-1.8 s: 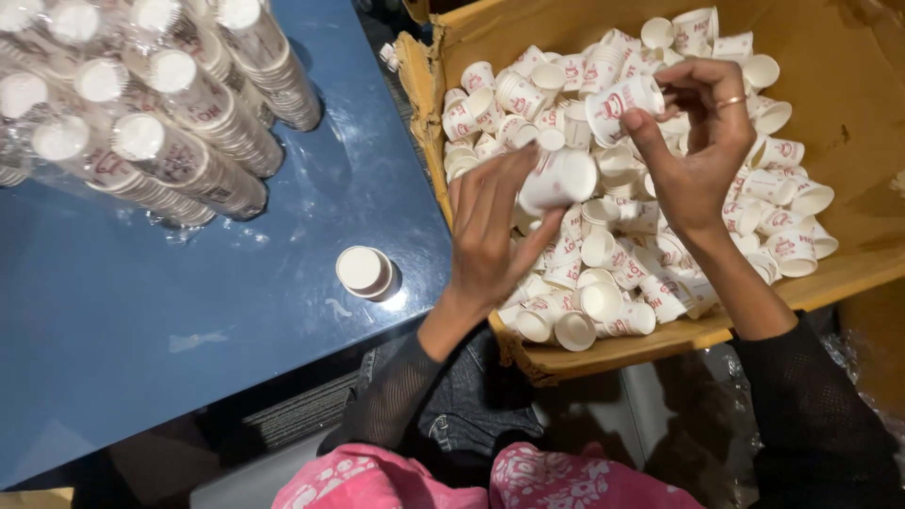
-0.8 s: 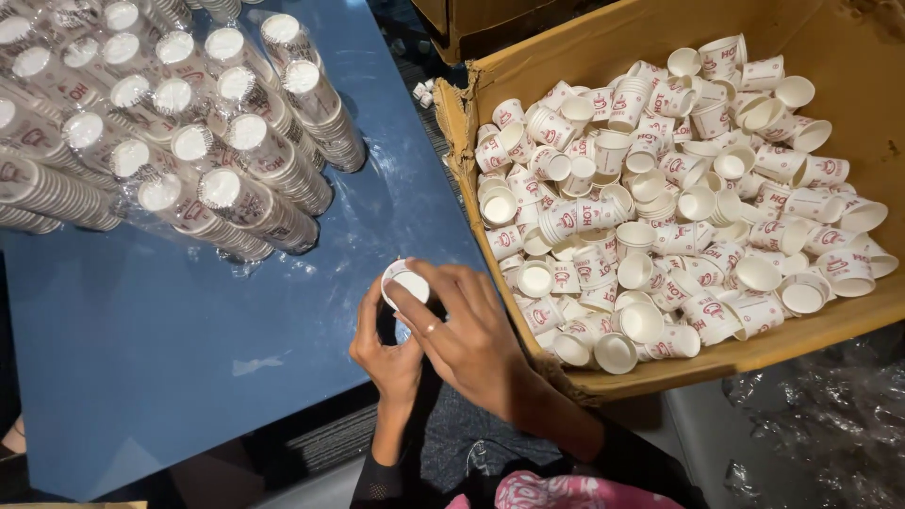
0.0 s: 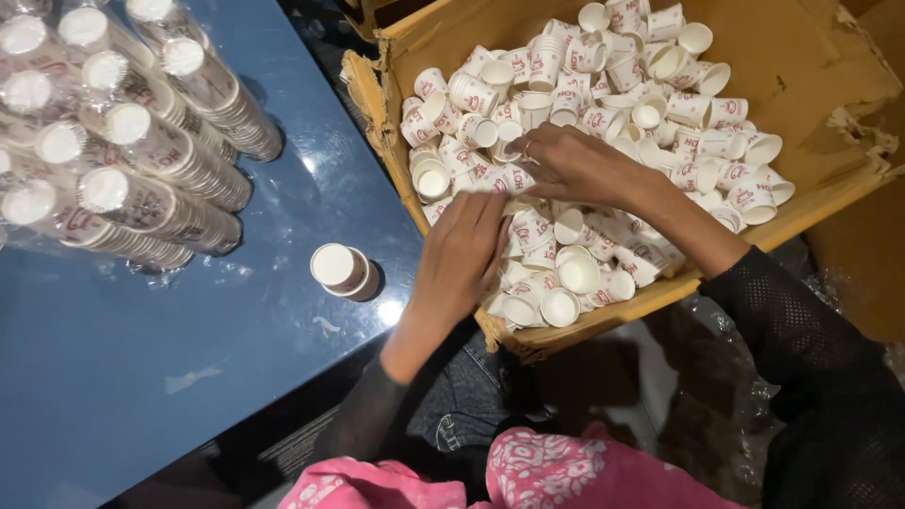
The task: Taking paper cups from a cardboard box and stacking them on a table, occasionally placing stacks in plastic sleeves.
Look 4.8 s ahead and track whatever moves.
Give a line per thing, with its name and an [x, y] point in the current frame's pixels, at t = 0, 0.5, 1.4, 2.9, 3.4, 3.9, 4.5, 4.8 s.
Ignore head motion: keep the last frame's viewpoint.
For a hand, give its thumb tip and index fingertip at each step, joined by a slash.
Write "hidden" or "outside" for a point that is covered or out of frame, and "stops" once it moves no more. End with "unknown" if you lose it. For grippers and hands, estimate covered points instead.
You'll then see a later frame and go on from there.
tall stack of paper cups: [345, 271] [345, 271] hidden [215, 241] [312, 270] stops
short bunch of paper cups: [488, 185] [493, 160] [313, 269] hidden hidden hidden hidden hidden
short bunch of paper cups: [520, 174] [531, 154] [536, 91] hidden hidden hidden hidden hidden
short bunch of paper cups: hidden hidden [487, 171] [487, 171] [487, 171] [498, 166] [508, 152] [495, 171]
left hand: [501, 234]/[502, 195] [517, 181]/[515, 129] [377, 262]/[304, 243] [267, 249]/[210, 248] [357, 290]/[281, 276] [503, 181]/[513, 155] [525, 177]/[516, 118] [519, 194]/[505, 118]
right hand: [524, 199]/[510, 149] [529, 175]/[527, 127] [528, 109]/[558, 69] [432, 425]/[419, 382] unknown

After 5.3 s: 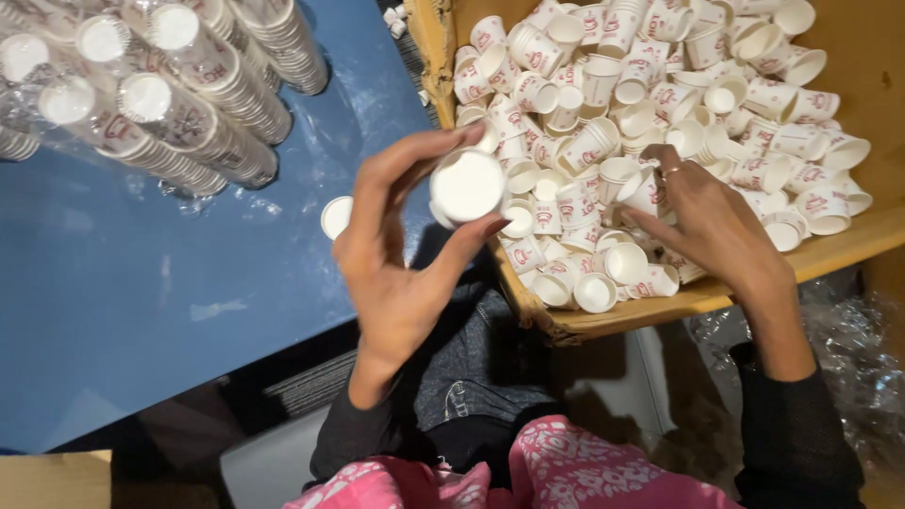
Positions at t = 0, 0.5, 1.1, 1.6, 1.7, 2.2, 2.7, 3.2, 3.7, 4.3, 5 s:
tall stack of paper cups: [341, 219] [341, 219] [242, 166] [369, 244] [391, 254] [385, 257] [241, 184] [310, 212] [386, 239] [393, 247] [401, 247]
short bunch of paper cups: [468, 188] [325, 238] hidden hidden hidden hidden hidden hidden hidden hidden hidden
white paper cup with red print: [641, 192] [622, 225] [621, 229] [558, 220] [496, 247] [371, 257] hidden hidden hidden hidden hidden
white paper cup with red print: [516, 221] [516, 221] [516, 221] [516, 221] [516, 221] [516, 221] [516, 221] [516, 221] [516, 221] [508, 222] [480, 255]
left hand: [492, 215]/[439, 153] [361, 252]/[307, 211] [278, 175]/[206, 162] [391, 265]/[340, 240] [405, 275]/[359, 246] [400, 279]/[360, 244] [281, 207]/[232, 195] [345, 241]/[302, 227] [405, 267]/[368, 243] [411, 275]/[374, 246] [410, 276]/[372, 248]
right hand: [624, 213]/[658, 151] [611, 244]/[639, 199] [608, 247]/[630, 204] [550, 241]/[587, 193] [493, 271]/[522, 219] [377, 298]/[363, 235] [567, 267]/[586, 228] [584, 257]/[599, 225] [555, 251]/[529, 222] [521, 244]/[509, 203] [466, 293]/[512, 214]

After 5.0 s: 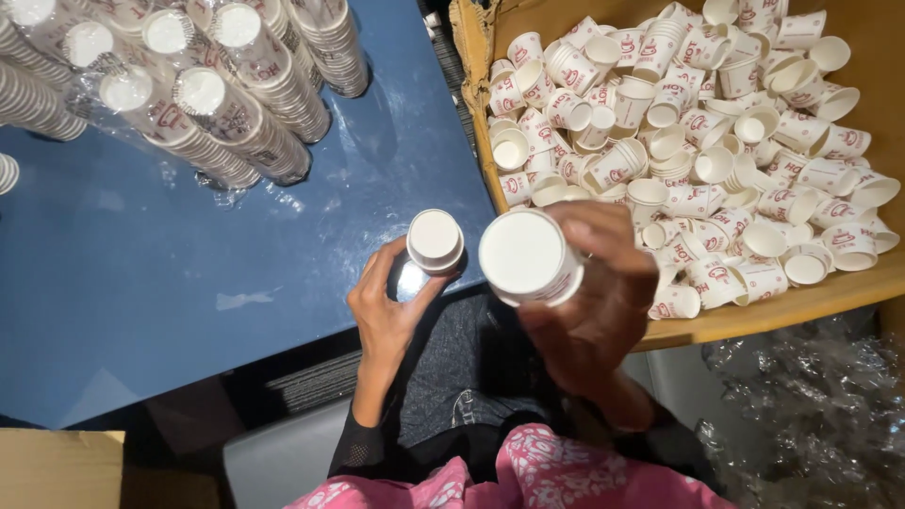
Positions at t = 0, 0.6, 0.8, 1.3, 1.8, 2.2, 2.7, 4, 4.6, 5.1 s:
tall stack of paper cups: [436, 243] [428, 241] [422, 233] [291, 153] [380, 238] [417, 237] [412, 256] [418, 223] stops
white paper cup with red print: [530, 257] [428, 230] [423, 225] hidden hidden hidden hidden hidden hidden hidden
left hand: [445, 273]/[411, 241] [433, 269]/[405, 238] [427, 264]/[393, 233] [328, 183]/[292, 168] [408, 285]/[382, 249] [396, 267]/[386, 249] [403, 302]/[387, 243] [362, 267]/[368, 257] [354, 260]/[349, 247] [361, 258]/[353, 243]
right hand: [521, 293]/[582, 220] [421, 262]/[455, 206] [419, 261]/[463, 201] [422, 298]/[429, 254] [428, 303]/[433, 233] [416, 319]/[432, 234] [457, 302]/[455, 252] [382, 262]/[419, 190] stops

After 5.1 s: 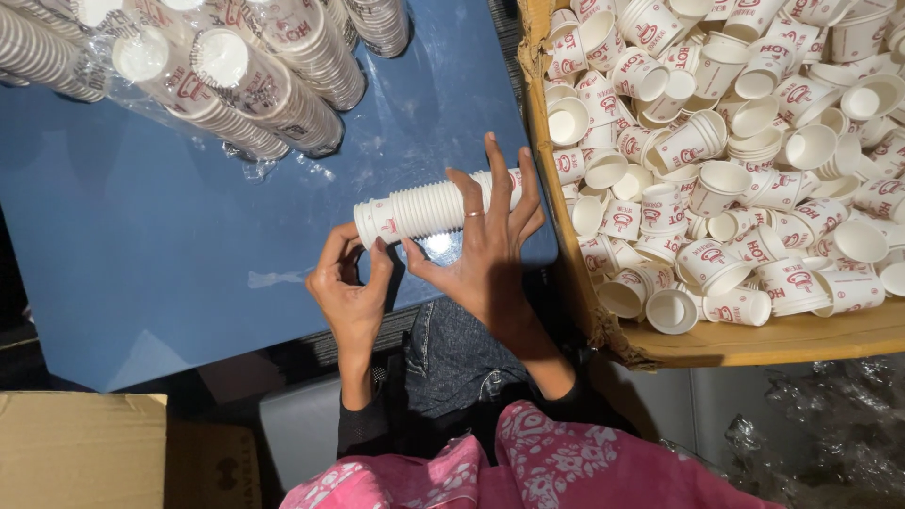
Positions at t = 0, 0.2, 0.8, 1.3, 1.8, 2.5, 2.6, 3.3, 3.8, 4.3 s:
left hand: [383, 240]/[375, 224] [398, 239]/[383, 222] [390, 241]/[381, 219] [400, 241]/[383, 219] [389, 240]/[375, 219] [401, 239]/[380, 218] [400, 238]/[379, 218] [393, 236]/[367, 217] [400, 234]/[372, 216] [409, 233]/[375, 214]

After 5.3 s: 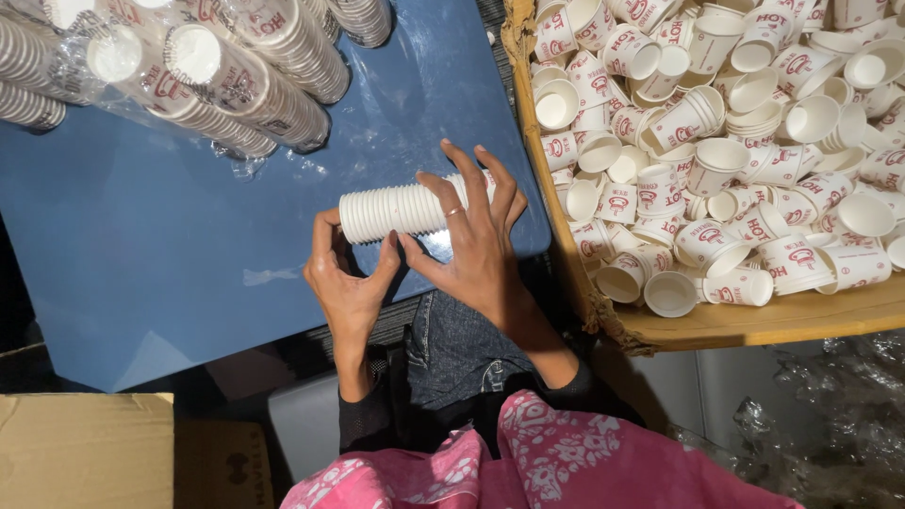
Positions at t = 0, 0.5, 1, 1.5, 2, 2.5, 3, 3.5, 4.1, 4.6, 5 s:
left hand: [394, 233]/[362, 214] [393, 229]/[358, 213] [394, 231]/[357, 212] [392, 230]/[352, 214] [398, 230]/[354, 213] [403, 229]/[353, 211] [398, 228]/[346, 207] [406, 226]/[348, 209] [410, 228]/[338, 202] stops
right hand: [403, 239]/[422, 176] [406, 244]/[417, 178] [408, 242]/[417, 178] [409, 244]/[418, 179] [408, 242]/[415, 181] [411, 242]/[411, 180] [416, 238]/[411, 178] [412, 237]/[409, 178] [418, 238]/[409, 181] [424, 236]/[409, 179] [415, 238]/[411, 178]

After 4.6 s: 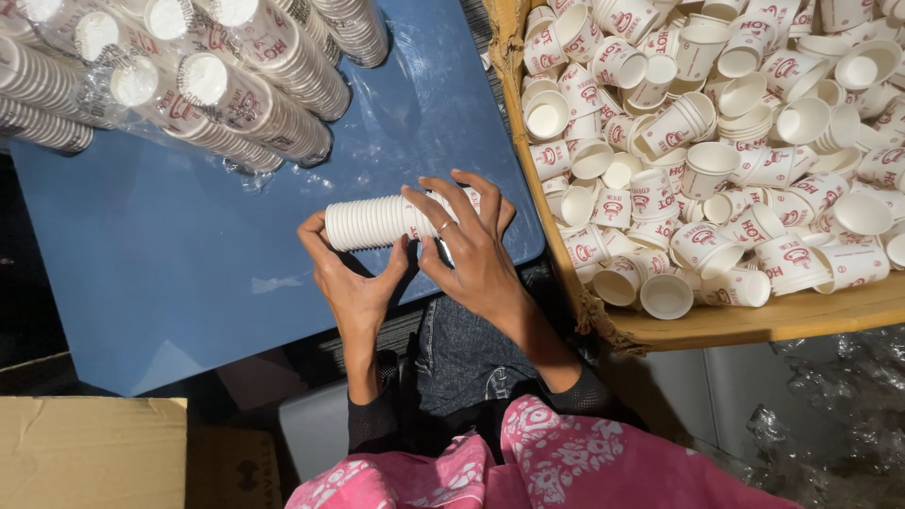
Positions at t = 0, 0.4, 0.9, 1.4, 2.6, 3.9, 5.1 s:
tall stack of paper cups: [403, 219] [403, 220] [400, 220] [398, 218] [395, 222] [414, 242] [421, 223]
left hand: [406, 238]/[336, 215] [412, 236]/[338, 214] [412, 238]/[335, 212] [408, 237]/[328, 215] [418, 238]/[332, 212] [443, 254]/[404, 212] unknown
right hand: [424, 245]/[408, 190] [416, 246]/[410, 189] [419, 248]/[421, 183] [420, 248]/[428, 185] [419, 249]/[420, 187] [527, 392]/[525, 393] outside

